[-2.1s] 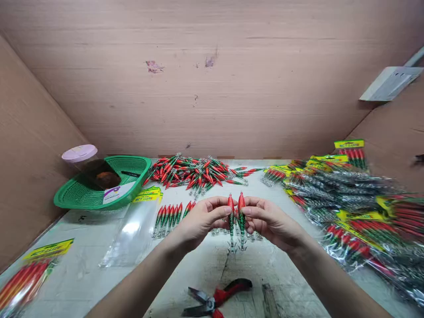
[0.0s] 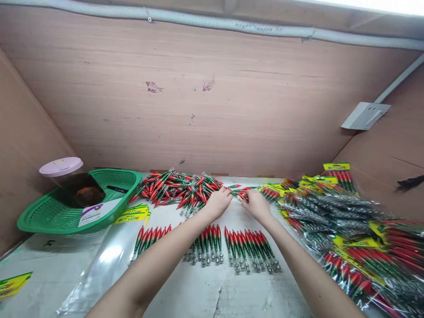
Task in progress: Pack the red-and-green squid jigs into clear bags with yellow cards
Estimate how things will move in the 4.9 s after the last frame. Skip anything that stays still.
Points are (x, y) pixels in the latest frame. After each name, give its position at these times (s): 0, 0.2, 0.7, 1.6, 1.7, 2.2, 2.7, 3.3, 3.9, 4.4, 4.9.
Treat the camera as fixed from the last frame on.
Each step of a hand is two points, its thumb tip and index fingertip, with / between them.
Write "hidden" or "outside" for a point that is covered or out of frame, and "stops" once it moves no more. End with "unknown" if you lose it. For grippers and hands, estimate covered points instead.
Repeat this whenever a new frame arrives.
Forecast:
red-and-green squid jig: hidden (234, 190) (232, 204) (223, 261) (224, 266) (224, 273) (218, 274) (227, 239) stops
red-and-green squid jig: (241, 197) (258, 201) (271, 210) (242, 269) (240, 273) (240, 277) (271, 264) (277, 265) (228, 283) (190, 288) (191, 302)
left hand: (231, 206)/(231, 199) (244, 201)/(245, 193) unknown
right hand: (238, 198)/(240, 193) (253, 199)/(255, 196) (268, 202)/(267, 203) (242, 266)/(241, 262) (240, 269)/(239, 265) (239, 270)/(236, 267) (272, 258)/(266, 255) (278, 261)/(271, 256) (230, 274)/(237, 271) outside outside

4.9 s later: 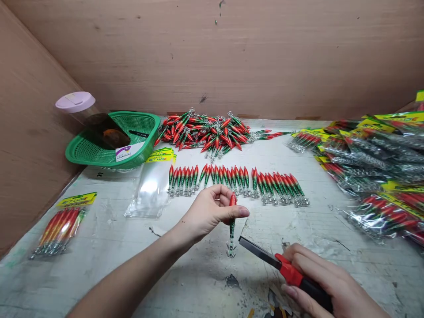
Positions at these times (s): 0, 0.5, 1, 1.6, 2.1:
red-and-black pliers: (284, 267) (279, 265) (275, 260) stops
left hand: (252, 214)/(231, 202) (254, 214)/(232, 202) (250, 209)/(239, 198) (250, 209)/(240, 201) (248, 210)/(240, 203)
right hand: (292, 286)/(292, 292) (286, 281)/(290, 288) (279, 273)/(282, 281) (279, 275)/(287, 285) (279, 274)/(290, 286)

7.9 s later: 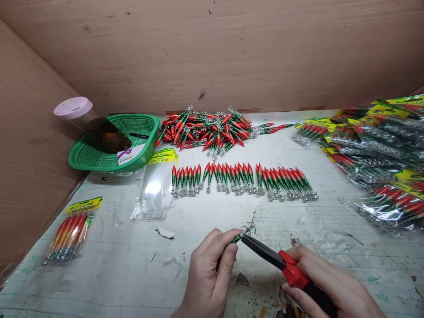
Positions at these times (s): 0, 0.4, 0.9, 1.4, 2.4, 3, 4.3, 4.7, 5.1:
red-and-black pliers: (289, 267) (294, 269) (249, 257) (251, 255) (253, 252) stops
red-and-green squid jig: (235, 239) (239, 241) (217, 217) (267, 242) hidden hidden hidden hidden hidden
row of red-and-green squid jigs: (286, 182) (286, 182) (286, 182) (286, 182) (292, 181) (285, 174) (289, 174) stops
left hand: (233, 246)/(244, 232) (233, 250)/(247, 234) (215, 222)/(221, 211) (270, 234)/(272, 210) (267, 192)/(273, 176) (281, 191)/(279, 169) (316, 191)/(307, 166) (312, 188)/(305, 165) (312, 186)/(309, 166)
right hand: (290, 285)/(290, 285) (295, 286)/(301, 294) (259, 270)/(259, 264) (283, 237)/(274, 235) (299, 188)/(303, 171) (284, 192)/(283, 166) (321, 193)/(324, 196) (318, 188)/(320, 191) (306, 180)/(311, 183)

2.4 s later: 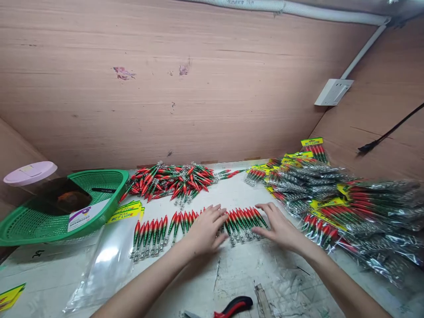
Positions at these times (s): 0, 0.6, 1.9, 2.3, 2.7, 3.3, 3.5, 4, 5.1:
row of red-and-green squid jigs: (245, 222) (241, 215) (245, 214) (246, 214) (246, 214) (243, 211) stops
red-and-green squid jig: hidden hidden hidden hidden hidden hidden hidden (245, 164) (235, 221)
bunch of red-and-green squid jigs: hidden hidden hidden hidden hidden (225, 176) (226, 176) (230, 176) (192, 160)
left hand: (226, 236)/(230, 218) (240, 232)/(236, 211) (265, 228)/(256, 205) (263, 225)/(255, 204) (262, 223)/(257, 205) (233, 175)/(230, 169) unknown
right hand: (253, 227)/(254, 210) (243, 233)/(239, 207) (270, 228)/(272, 231) (267, 224)/(269, 226) (259, 218)/(263, 219) (252, 191)/(253, 193) (241, 175)/(242, 171) (240, 166)/(240, 161) (236, 214)/(234, 211)

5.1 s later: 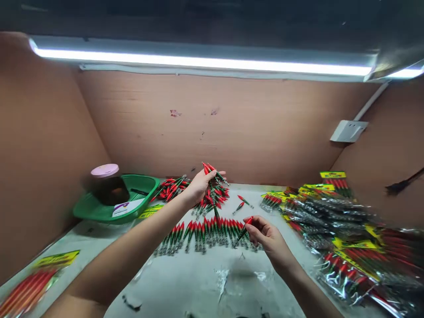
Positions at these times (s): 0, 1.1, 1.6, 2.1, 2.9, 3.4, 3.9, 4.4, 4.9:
red-and-green squid jig: (244, 231) (143, 310) (130, 290) stops
red-and-green squid jig: (217, 215) (138, 303) (138, 299) (143, 291) (162, 265) (151, 280) (155, 283) (144, 290) hidden
bunch of red-and-green squid jigs: (213, 176) (138, 240) (134, 239) (138, 244) (141, 241) (140, 242) (143, 244) (141, 244) (144, 265)
left hand: (217, 171)/(218, 172) (139, 231)/(148, 227) (137, 231)/(148, 226) (142, 235)/(152, 230) (140, 235)/(152, 226) (141, 235)/(152, 226) (144, 237)/(153, 229) (145, 238)/(155, 230) (155, 251)/(163, 246)
right hand: (245, 225)/(244, 226) (148, 294)/(159, 289) (149, 263)/(154, 269) (146, 301)/(151, 305) (169, 268)/(168, 272) (162, 278)/(158, 283) (174, 287)/(156, 285) (152, 291)/(148, 299) (158, 254)/(165, 254)

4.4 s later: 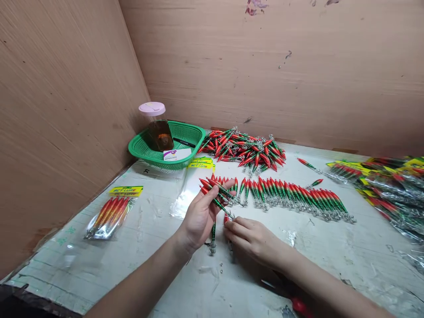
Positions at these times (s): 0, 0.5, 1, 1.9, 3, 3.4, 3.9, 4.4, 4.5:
red-and-green squid jig: hidden (240, 209) (243, 209) (233, 234) (243, 231) stops
red-and-green squid jig: hidden (231, 205) (228, 204) (207, 188) (226, 202) (231, 206) (248, 210) (234, 238) (234, 239)
bunch of red-and-green squid jigs: (216, 192) (227, 213) (227, 216) (206, 194) (221, 212) (224, 219) (216, 204) (221, 200) (222, 200)
left hand: (220, 186)/(228, 180) (240, 202)/(244, 198) (239, 201)/(244, 202) (211, 182)/(218, 185) (232, 195)/(242, 196) (240, 201)/(247, 199) (213, 187)/(217, 190) (221, 190)/(227, 190) (222, 190)/(228, 191)
right hand: (234, 236)/(226, 240) (245, 206)/(248, 207) (240, 215)/(243, 208) (242, 234)/(232, 235) (236, 204)/(241, 205) (231, 213)/(241, 205) (251, 217)/(249, 210) (242, 235)/(240, 229) (239, 233)/(239, 231)

